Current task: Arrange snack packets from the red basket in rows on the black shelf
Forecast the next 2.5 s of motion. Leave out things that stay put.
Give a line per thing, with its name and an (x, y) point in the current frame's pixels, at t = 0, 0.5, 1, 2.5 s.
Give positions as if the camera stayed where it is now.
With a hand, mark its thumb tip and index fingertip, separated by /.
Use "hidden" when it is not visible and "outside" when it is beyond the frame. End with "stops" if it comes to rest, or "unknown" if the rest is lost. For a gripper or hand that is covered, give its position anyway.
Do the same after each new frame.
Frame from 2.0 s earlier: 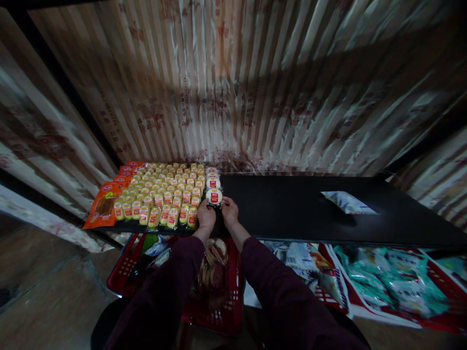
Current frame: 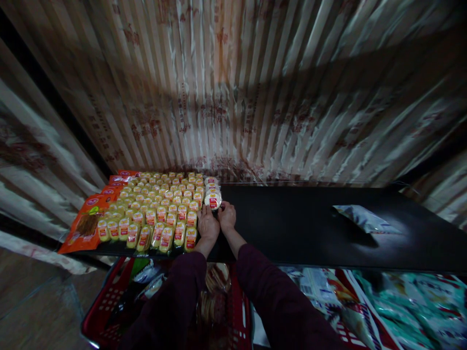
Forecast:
left hand: (209, 217)/(210, 207) (211, 218)/(212, 207) (211, 218)/(213, 207) (206, 293)/(213, 276)
right hand: (222, 210)/(220, 204) (220, 209)/(221, 200) (219, 210)/(220, 201) (211, 277)/(202, 266)

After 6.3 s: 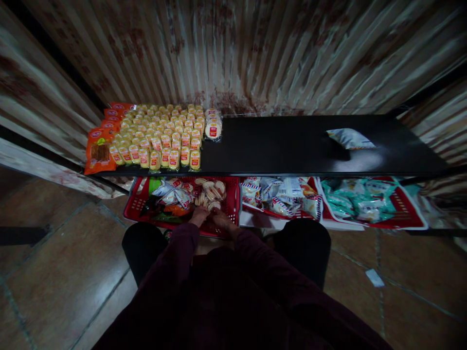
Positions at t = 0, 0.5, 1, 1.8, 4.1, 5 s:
right hand: (208, 219)/(208, 214) (208, 217)/(209, 216) (213, 209)/(212, 203) stops

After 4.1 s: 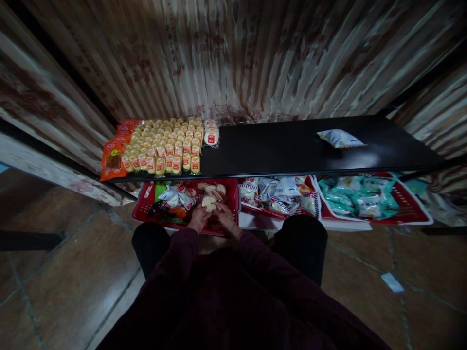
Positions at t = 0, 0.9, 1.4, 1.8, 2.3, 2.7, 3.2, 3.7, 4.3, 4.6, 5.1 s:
round white snack packet with red label: (209, 203) (214, 203) (215, 205) (217, 203) (218, 200) (217, 193) (218, 179) (217, 164) (217, 151) (216, 147) (214, 142)
left hand: (209, 208)/(208, 202) (214, 207)/(213, 203) (214, 208)/(212, 205) (214, 206)/(210, 202) (215, 205)/(212, 199) (212, 200)/(208, 190) (211, 187)/(211, 180) (211, 174)/(213, 168) (212, 164)/(213, 155) (214, 161)/(214, 150) (215, 157)/(214, 147)

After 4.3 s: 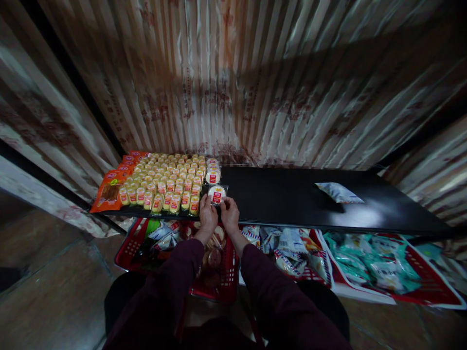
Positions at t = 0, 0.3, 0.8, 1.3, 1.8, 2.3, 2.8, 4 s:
round white snack packet with red label: (217, 194) (217, 190) (214, 184) stops
left hand: (211, 206)/(212, 196) (213, 203)/(213, 191) (214, 198)/(213, 187) (213, 196)/(213, 187) (212, 198)/(213, 186) (211, 196)/(212, 186) (212, 197)/(214, 185) (216, 206)/(219, 199)
right hand: (224, 202)/(222, 200) (223, 197)/(222, 194) (220, 190)/(219, 187) (218, 189)/(217, 187) (217, 183)/(224, 177) (215, 180)/(220, 174) (216, 183)/(223, 175) (219, 202)/(215, 198)

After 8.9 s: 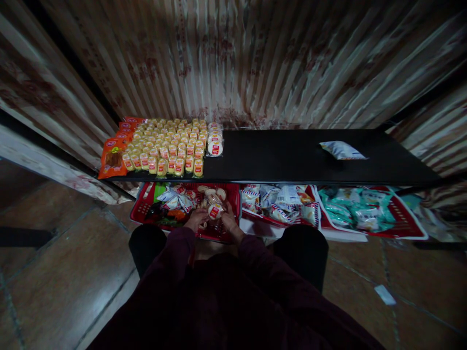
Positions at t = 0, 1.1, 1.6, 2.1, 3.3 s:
round white snack packet with red label: (215, 211) (213, 208) (210, 207) (211, 206) (206, 206)
left hand: (209, 215)/(206, 212) (210, 210)/(208, 208) (207, 209)/(203, 208) (209, 209)/(208, 207) (201, 208)/(205, 207)
right hand: (221, 211)/(225, 201) (217, 209)/(217, 204) (215, 213)/(215, 206) stops

